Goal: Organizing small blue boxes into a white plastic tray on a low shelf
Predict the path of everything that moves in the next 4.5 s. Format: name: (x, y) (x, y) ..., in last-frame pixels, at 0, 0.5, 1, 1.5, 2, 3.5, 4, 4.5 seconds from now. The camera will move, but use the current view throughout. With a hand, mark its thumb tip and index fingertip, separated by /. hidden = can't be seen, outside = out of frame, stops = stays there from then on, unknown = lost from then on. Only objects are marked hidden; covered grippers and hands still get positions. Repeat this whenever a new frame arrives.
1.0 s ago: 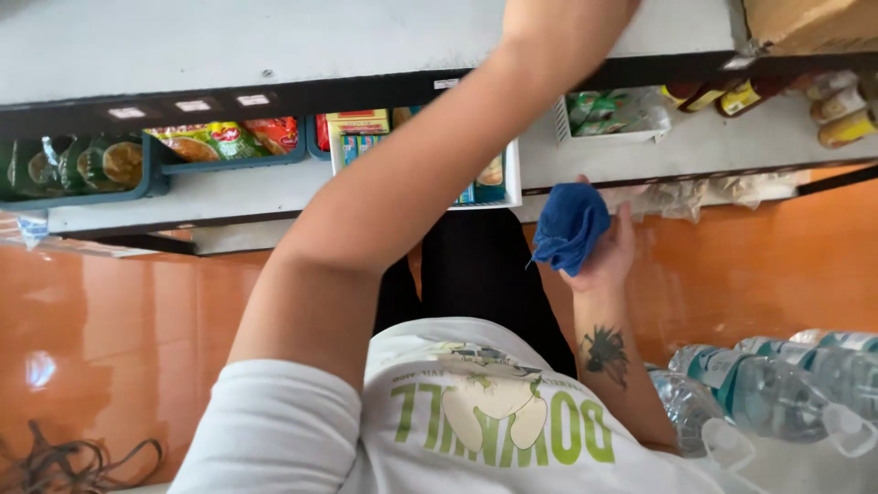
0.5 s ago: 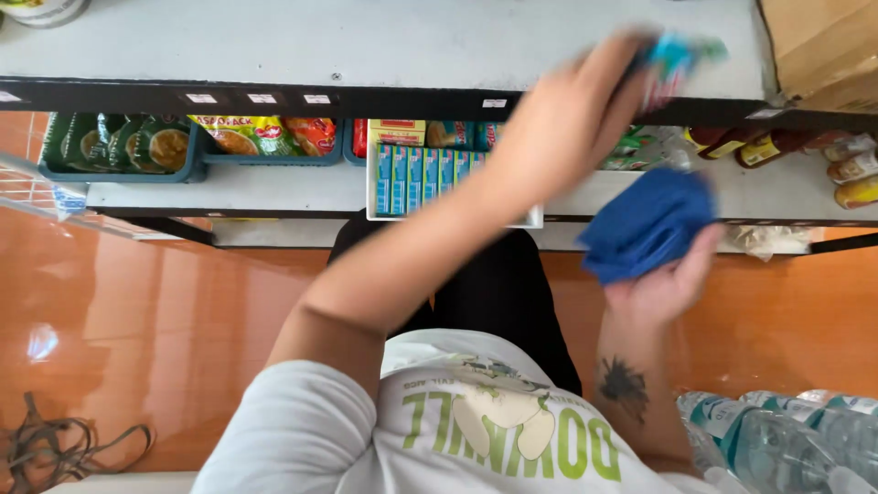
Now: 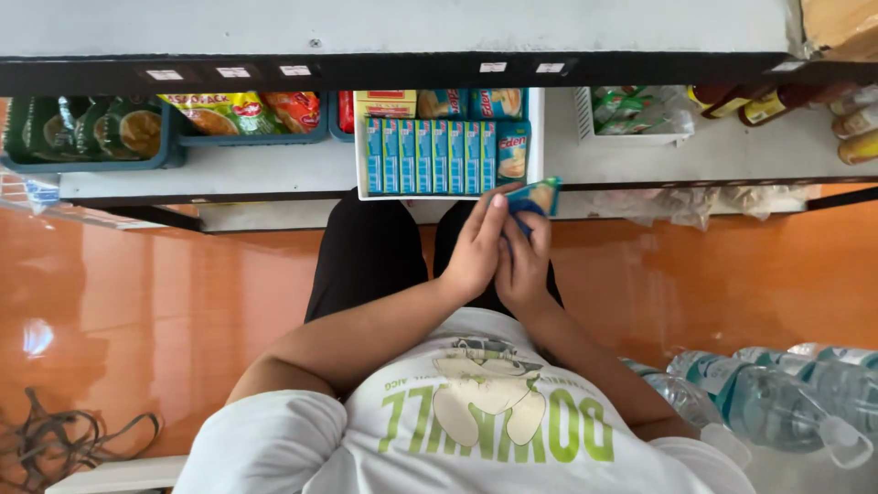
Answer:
white plastic tray of boxes: (449, 143) (449, 143) (449, 143) (455, 138) (498, 152) (556, 129) (540, 101) (549, 97)
blue cloth: (521, 220) (568, 232) (569, 223) (562, 189) (600, 223) (549, 220) (511, 151) (511, 135)
small teal snack packet: (535, 198) (531, 164) (529, 152) (556, 183) (556, 183) (556, 183) hidden hidden
left hand: (508, 199)/(530, 184) (537, 169)/(536, 144) (521, 138)/(525, 105) (379, 179)/(368, 162) (412, 197)/(410, 181) (510, 175)/(502, 157) (477, 201)/(460, 187) (470, 202)/(451, 189)
right hand: (501, 240)/(500, 213) (584, 200)/(579, 189) (560, 189)/(565, 200) (529, 166)/(533, 142) (567, 198)/(575, 170) (558, 188)/(551, 195) (524, 123)/(521, 135) (521, 104)/(523, 119)

